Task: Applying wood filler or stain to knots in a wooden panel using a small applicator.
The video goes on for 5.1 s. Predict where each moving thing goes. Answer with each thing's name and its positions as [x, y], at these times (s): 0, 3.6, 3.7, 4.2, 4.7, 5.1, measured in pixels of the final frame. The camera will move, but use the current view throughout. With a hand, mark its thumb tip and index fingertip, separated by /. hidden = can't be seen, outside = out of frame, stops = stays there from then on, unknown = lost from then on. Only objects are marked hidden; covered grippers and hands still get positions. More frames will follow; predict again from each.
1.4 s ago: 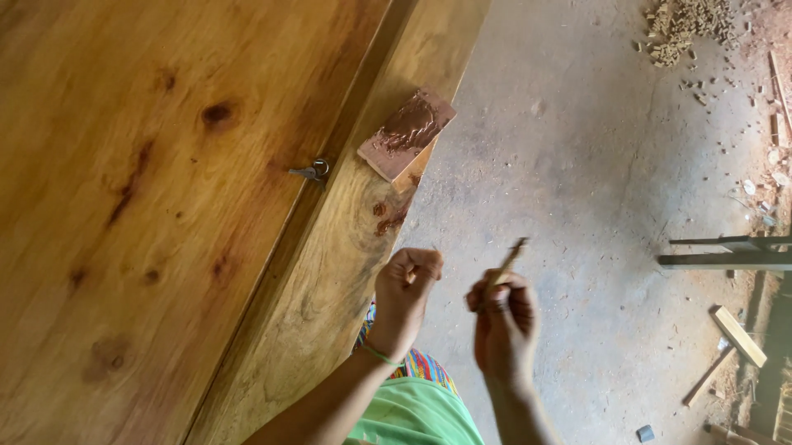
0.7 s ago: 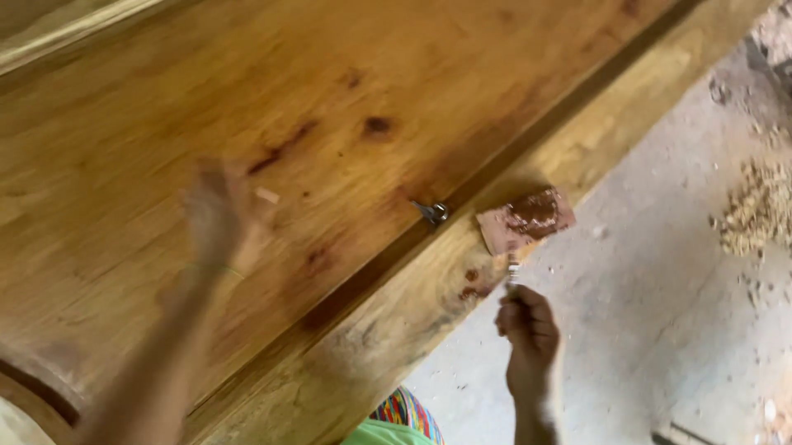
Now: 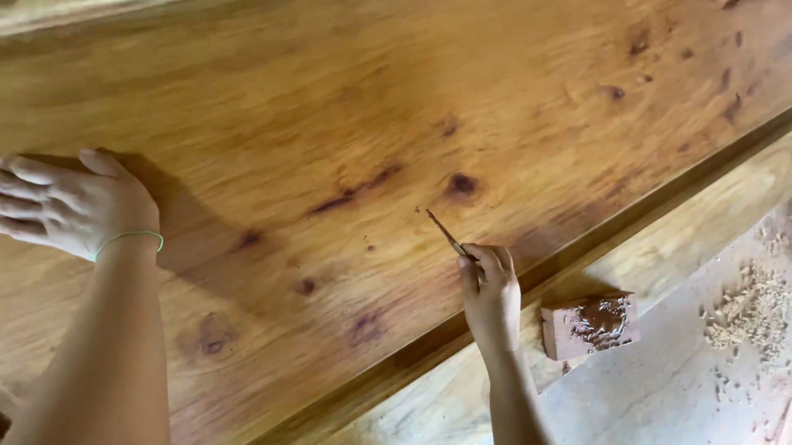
thin wooden applicator stick: [450, 239] [455, 244] [455, 241] [452, 241] [451, 245] [434, 258]
left hand: [80, 152]/[3, 166] [86, 142]/[16, 151] stops
right hand: [461, 262]/[464, 251] [472, 267]/[475, 255] [473, 265]/[476, 254] [468, 266]/[471, 255] [467, 264]/[468, 254] [451, 274]/[450, 265]

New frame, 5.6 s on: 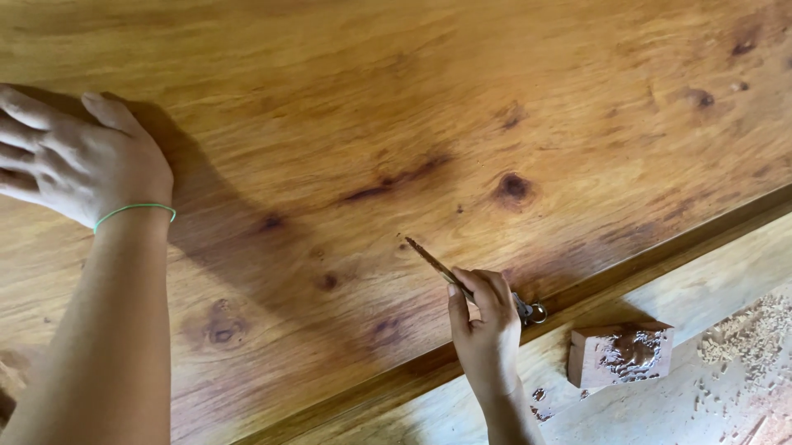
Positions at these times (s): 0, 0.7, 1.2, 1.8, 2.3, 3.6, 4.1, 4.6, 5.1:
thin wooden applicator stick: [434, 263] [428, 252] [428, 249] [428, 256] [426, 257] [436, 204] [445, 207] [430, 212] [437, 210]
left hand: [83, 94]/[0, 93] [87, 91]/outside [84, 85]/outside [92, 91]/[1, 93] [94, 86]/[2, 88] [106, 89]/[9, 83] stops
right hand: [451, 288]/[457, 271] [451, 279]/[449, 262] [450, 276]/[449, 260] [450, 280]/[447, 263] [449, 281]/[446, 265] [467, 231]/[457, 215] [469, 229]/[465, 211] [457, 236]/[451, 227] [458, 237]/[456, 222]

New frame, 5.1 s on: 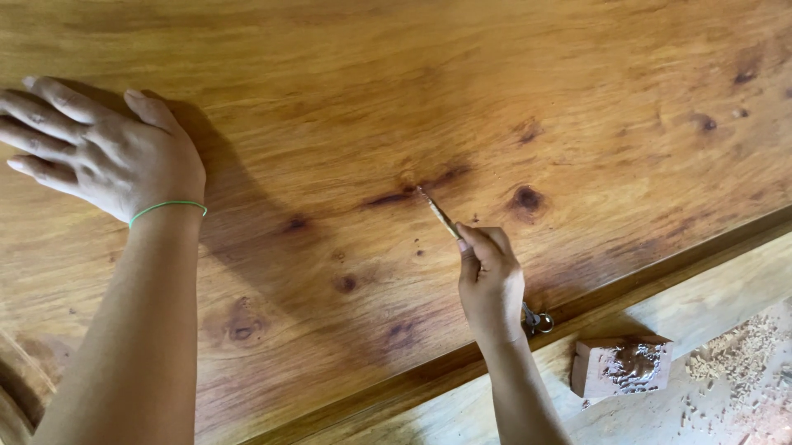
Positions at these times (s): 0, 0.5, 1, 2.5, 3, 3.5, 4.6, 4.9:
thin wooden applicator stick: [442, 215] [433, 220] [443, 221] [605, 362] [595, 361] [646, 353] [597, 70] [499, 174]
right hand: [463, 241]/[461, 226] [458, 245]/[455, 229] [465, 245]/[460, 234] [614, 384]/[618, 373] [606, 387]/[608, 373] [646, 379]/[628, 360] [591, 96]/[583, 92] [508, 198]/[506, 192]

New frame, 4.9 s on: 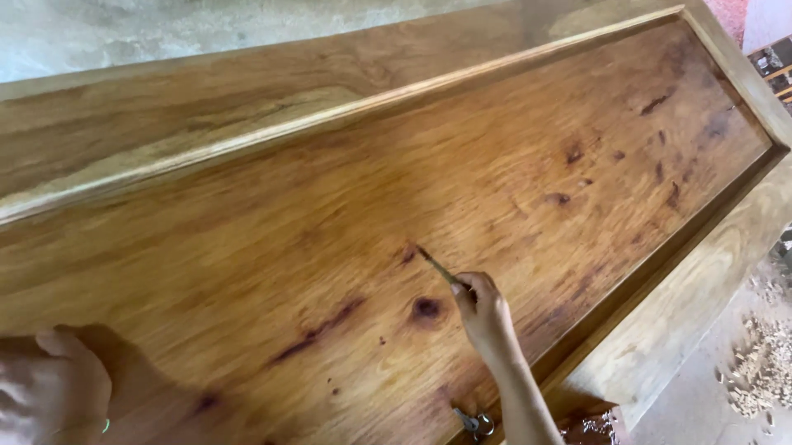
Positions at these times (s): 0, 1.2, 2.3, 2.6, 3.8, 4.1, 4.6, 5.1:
left hand: [41, 326]/[6, 358] [59, 328]/outside [71, 327]/outside [72, 330]/outside [80, 333]/[12, 350] [82, 333]/[16, 353] [78, 335]/[16, 357] [79, 338]/[17, 361]

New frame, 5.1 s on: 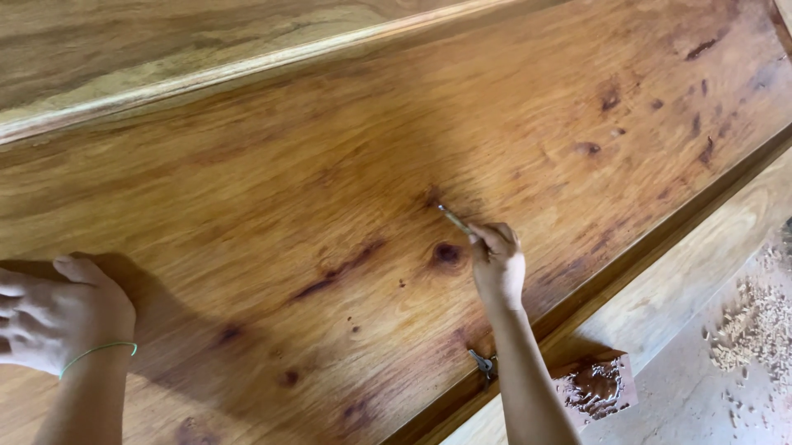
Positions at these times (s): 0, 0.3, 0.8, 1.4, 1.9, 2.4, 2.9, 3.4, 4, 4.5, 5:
thin wooden applicator stick: [457, 221] [460, 218] [453, 225] [419, 256] [409, 257] [415, 249] [422, 247] [420, 249] [414, 249] [404, 262] [410, 262]
left hand: [54, 260]/outside [59, 259]/outside [57, 261]/outside [71, 246]/outside [75, 246]/outside [75, 240]/outside [74, 236]/outside [74, 238]/outside [74, 237]/outside [78, 233]/outside [79, 232]/outside
right hand: [476, 234]/[470, 226] [478, 235]/[475, 227] [471, 241]/[467, 230] [437, 275]/[434, 256] [433, 279]/[424, 263] [439, 276]/[429, 258] [438, 270]/[436, 253] [434, 274]/[433, 257] [429, 271]/[429, 254] [422, 283]/[416, 268] [429, 281]/[427, 266]

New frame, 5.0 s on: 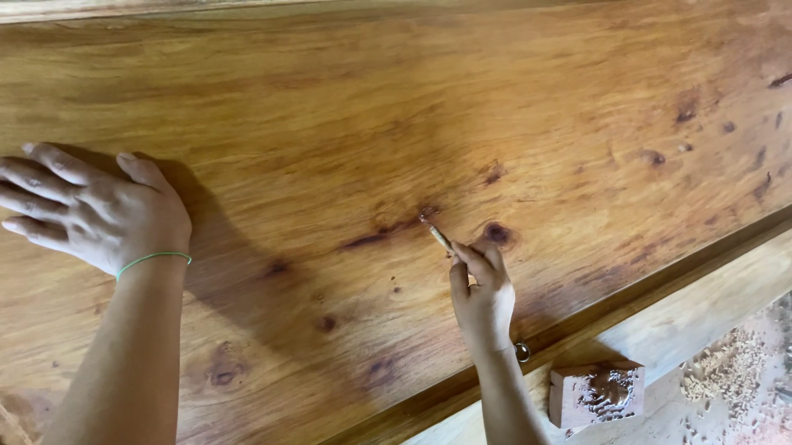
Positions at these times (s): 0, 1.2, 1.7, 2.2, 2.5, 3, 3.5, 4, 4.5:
thin wooden applicator stick: [441, 239] [455, 226] [451, 234] [423, 248] [418, 248] [420, 246] [416, 245] [424, 245] [439, 243]
left hand: [114, 153]/[22, 147] [122, 152]/[30, 147] [126, 150]/[35, 146] [127, 153]/[37, 149] [127, 152]/[34, 149] [125, 151]/[36, 145] [128, 147]/[33, 144] stops
right hand: [457, 260]/[458, 245] [467, 249]/[469, 234] [465, 252]/[463, 240] [440, 270]/[442, 253] [436, 279]/[432, 262] [436, 275]/[437, 258] [432, 272]/[431, 257] [439, 269]/[438, 252] [449, 267]/[452, 252]

